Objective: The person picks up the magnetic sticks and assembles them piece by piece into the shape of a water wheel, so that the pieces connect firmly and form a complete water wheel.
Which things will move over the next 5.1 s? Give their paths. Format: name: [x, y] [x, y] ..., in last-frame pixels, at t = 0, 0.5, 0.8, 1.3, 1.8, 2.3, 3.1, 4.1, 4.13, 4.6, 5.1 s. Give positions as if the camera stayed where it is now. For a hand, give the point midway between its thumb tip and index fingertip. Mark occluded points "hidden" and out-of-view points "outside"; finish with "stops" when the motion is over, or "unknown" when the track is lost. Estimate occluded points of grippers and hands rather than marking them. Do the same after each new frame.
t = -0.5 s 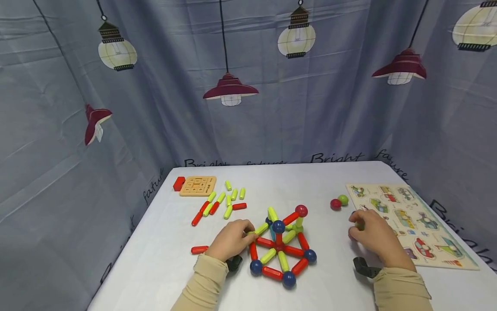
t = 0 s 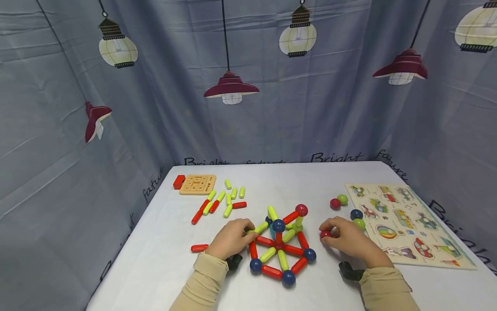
red magnetic ball: [325, 235] [280, 194] [267, 201] stops
short lime magnetic stick: [228, 200] [228, 200] [228, 200] [228, 200] [228, 200] [228, 200] [228, 200] [231, 211] [231, 211] [250, 225] [250, 226]
left hand: [261, 235] [261, 235] [261, 236] [261, 235] [271, 218] [278, 215] [239, 214] [236, 218] [237, 217] [259, 228] [237, 205]
right hand: [328, 234] [283, 194] [269, 200] [268, 202] [269, 199] [271, 201] [316, 249] [311, 251] stops

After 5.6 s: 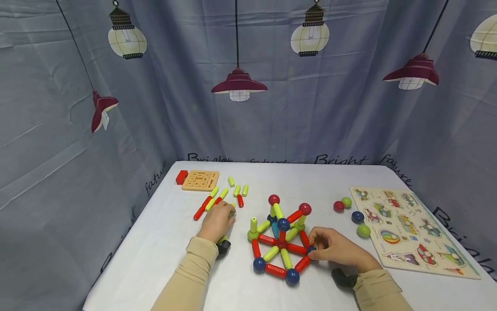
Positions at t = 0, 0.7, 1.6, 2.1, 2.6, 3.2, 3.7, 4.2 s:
red magnetic ball: [273, 200] [273, 200] [273, 200] [273, 200] [281, 201] [294, 204] stops
green magnetic ball: [363, 231] [363, 231] [363, 231] [363, 231] [363, 231] [365, 226] [295, 196] [265, 203]
long lime magnetic stick: [278, 212] [278, 212] [278, 212] [278, 212] [281, 213] [291, 215] stops
short lime magnetic stick: [253, 225] [253, 225] [253, 225] [253, 225] [256, 221] [266, 217] stops
long lime magnetic stick: [233, 208] [243, 197] [269, 222] [268, 221] [268, 219] [275, 217] stops
left hand: [239, 217] [250, 199] [274, 224] [271, 223] [258, 219] [268, 225] [273, 219] [272, 220]
right hand: [316, 252] [316, 252] [316, 251] [316, 227] [312, 230] [368, 226] [299, 197] [265, 203]

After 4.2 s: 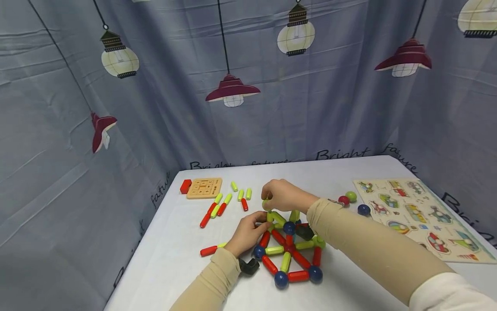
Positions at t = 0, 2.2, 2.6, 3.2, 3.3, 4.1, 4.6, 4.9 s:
magnetic stick-and-ball wheel: [290, 246] [290, 246] [289, 246] [292, 241] [294, 234] [294, 230] stops
red magnetic ball: [297, 204] [297, 204] [297, 204] [302, 200] [306, 197] stops
green magnetic ball: [267, 205] [269, 207] [269, 207] [273, 202] [279, 197] stops
long lime magnetic stick: [294, 216] [294, 216] [294, 216] [298, 211] [301, 206] stops
short lime magnetic stick: [270, 217] [269, 218] [269, 219] [273, 213] [278, 207] [280, 203] stops
long lime magnetic stick: [279, 219] [279, 219] [279, 219] [283, 212] [286, 206] stops
short lime magnetic stick: [222, 246] [222, 246] hidden hidden hidden [230, 240] [245, 222] [262, 218]
left hand: [277, 221] [277, 221] [271, 232] [270, 245] [269, 236] [235, 244] [250, 227] [267, 221]

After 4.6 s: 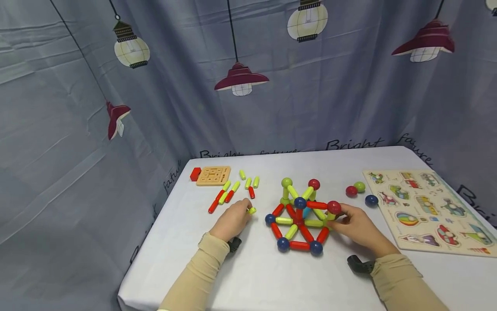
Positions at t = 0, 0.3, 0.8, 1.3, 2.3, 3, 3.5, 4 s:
red magnetic ball: [314, 185] [314, 185] [314, 185] [314, 185] [314, 185] [316, 191] [327, 206] [329, 210]
green magnetic ball: [287, 183] [287, 183] [287, 183] [287, 183] [287, 183] [289, 183] [304, 189] [309, 190]
long lime magnetic stick: [308, 194] [308, 194] [308, 194] [308, 194] [308, 194] [306, 198] [311, 208] [311, 209]
long lime magnetic stick: [293, 193] [293, 193] [293, 193] [293, 193] [293, 193] [292, 193] [300, 198] [303, 199]
short lime magnetic stick: [252, 210] [267, 206] [270, 210] [270, 210] hidden [268, 207] [275, 202] [279, 198]
red magnetic stick: [212, 236] [212, 236] [229, 223] [244, 212] [285, 203] [280, 201] [285, 200] [287, 198]
left hand: [256, 215] [272, 210] [263, 213] [252, 214] [291, 205] [275, 245] [271, 233] [271, 218]
right hand: [332, 220] [332, 220] [332, 220] [332, 219] [331, 221] [327, 207] [331, 222] [384, 197]

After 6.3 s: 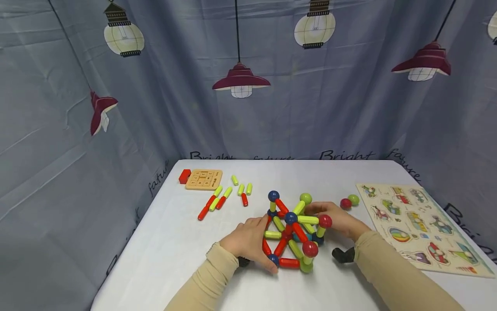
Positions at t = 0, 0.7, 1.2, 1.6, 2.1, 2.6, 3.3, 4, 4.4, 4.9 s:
red magnetic ball: [325, 221] [322, 221] [309, 237] [293, 244] [272, 234] stops
green magnetic ball: [305, 199] [313, 197] [323, 216] [323, 235] [306, 240] stops
blue magnetic ball: [273, 196] [283, 187] [304, 191] [322, 205] [323, 215] stops
long lime magnetic stick: [308, 219] [307, 215] [300, 223] [294, 228] [283, 222] stops
short lime magnetic stick: hidden hidden [320, 226] [320, 245] [305, 250] stops
long lime magnetic stick: [299, 208] [302, 203] [307, 212] [308, 224] [297, 225] stops
short lime magnetic stick: [273, 206] [281, 197] [303, 201] [319, 215] [320, 224] stops
red magnetic stick: [282, 206] [287, 197] [298, 199] [308, 208] stops
red magnetic stick: [245, 200] [245, 200] [245, 200] [245, 200] [245, 200] [246, 200] [247, 201] [264, 222] [266, 221] [264, 218]
left hand: [278, 241] [271, 230] [264, 224] [272, 232] [267, 223] [254, 209] [255, 204] [269, 221] [271, 220] [257, 205]
right hand: [312, 212] [319, 210] [324, 224] [322, 217] [321, 231] stops

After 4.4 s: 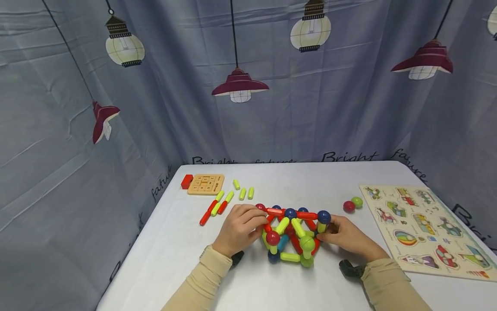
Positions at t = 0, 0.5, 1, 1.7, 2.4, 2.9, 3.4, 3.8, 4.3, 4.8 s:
red magnetic stick: [222, 207] [222, 207] hidden hidden [285, 234] stops
red magnetic stick: [205, 219] [205, 219] [205, 219] [205, 219] [205, 219] [205, 219] [205, 219] [210, 215] [217, 209] [226, 202]
left hand: [270, 224] [257, 209] [237, 213] [239, 212] [293, 239] [296, 243] [268, 211] [225, 207] [222, 218] [242, 200]

